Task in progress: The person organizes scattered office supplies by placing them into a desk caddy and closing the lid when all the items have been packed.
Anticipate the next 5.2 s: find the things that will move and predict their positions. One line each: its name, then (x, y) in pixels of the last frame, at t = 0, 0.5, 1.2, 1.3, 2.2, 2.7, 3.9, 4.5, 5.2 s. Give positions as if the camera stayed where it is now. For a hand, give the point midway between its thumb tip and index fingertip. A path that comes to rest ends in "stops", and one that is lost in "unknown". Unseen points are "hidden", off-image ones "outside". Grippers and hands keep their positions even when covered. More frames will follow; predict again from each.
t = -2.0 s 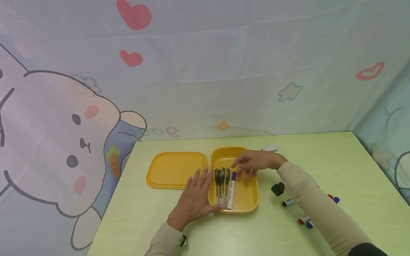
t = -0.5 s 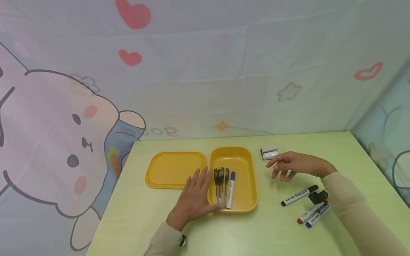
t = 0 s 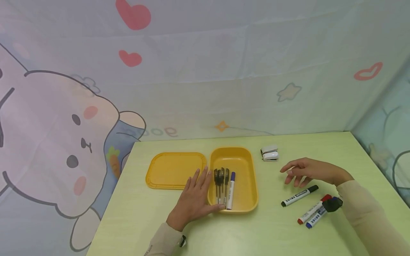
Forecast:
black-capped whiteboard marker: (300, 196) (300, 196) (301, 197) (300, 197) (301, 195) (298, 191) (295, 183) (295, 183) (287, 182)
right hand: (279, 169) (294, 172) (306, 177) (306, 177) (305, 178) (304, 178) (305, 173) (302, 169) (291, 163)

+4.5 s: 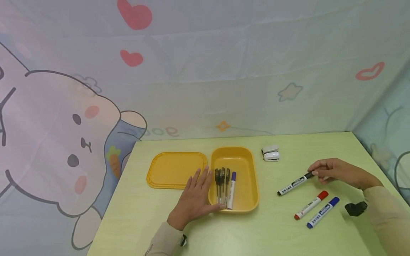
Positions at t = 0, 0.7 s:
black-capped whiteboard marker: (296, 183) (288, 182)
right hand: (304, 169) (292, 163)

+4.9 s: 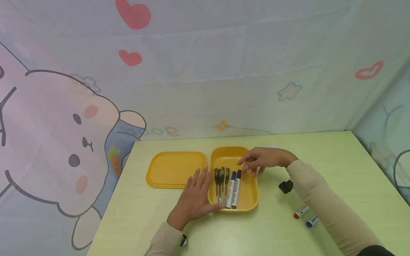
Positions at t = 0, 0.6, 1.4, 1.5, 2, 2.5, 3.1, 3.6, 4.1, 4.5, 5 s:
black-capped whiteboard marker: (236, 189) (246, 189) stops
red-capped whiteboard marker: (309, 205) (309, 205) (309, 205) (309, 205) (309, 205) (309, 205) (309, 205) (308, 202) (307, 200) (307, 200) (306, 196)
right hand: (238, 163) (246, 163) (267, 166) (270, 167) (284, 172) (297, 175) (313, 180) (311, 181) (308, 180) stops

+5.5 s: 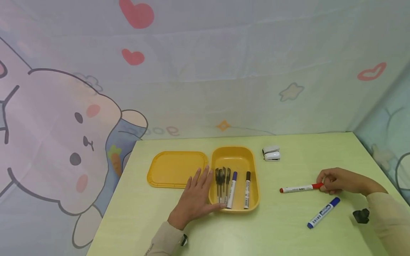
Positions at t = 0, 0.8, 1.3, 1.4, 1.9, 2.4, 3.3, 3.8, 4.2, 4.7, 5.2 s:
red-capped whiteboard marker: (302, 188) (303, 189) (299, 187) (299, 187) (295, 187) (290, 185) (279, 179) (272, 177) (266, 176) (259, 177) (254, 180)
right hand: (312, 182) (310, 172) (307, 172) (306, 172) (300, 168) (293, 163) (280, 158) (272, 155) (266, 154) (260, 155) (254, 157)

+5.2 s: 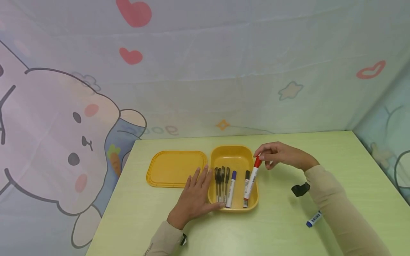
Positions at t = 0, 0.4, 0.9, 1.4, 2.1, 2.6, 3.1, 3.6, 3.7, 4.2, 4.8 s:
red-capped whiteboard marker: (252, 178) (249, 181) (248, 182) (246, 185) (242, 187) stops
right hand: (253, 156) (250, 158) (248, 159) (246, 161) (249, 162) (253, 163) (260, 165) (270, 167) (272, 167) (285, 168) (298, 174)

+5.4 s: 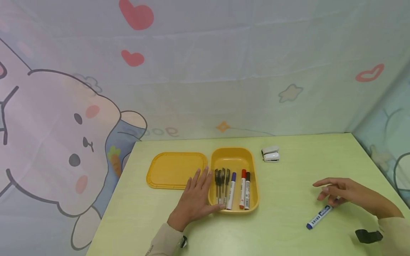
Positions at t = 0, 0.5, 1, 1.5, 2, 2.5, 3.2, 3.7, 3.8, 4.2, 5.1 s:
blue-capped whiteboard marker with blue label: (323, 213) (323, 213) (323, 213) (323, 213) (322, 213) (319, 212) (319, 213) (319, 211) (316, 208) (310, 204) (313, 209)
right hand: (311, 182) (317, 189) (316, 190) (320, 190) (321, 193) (319, 194) (320, 193) (321, 190) (320, 189) (319, 188) (319, 191)

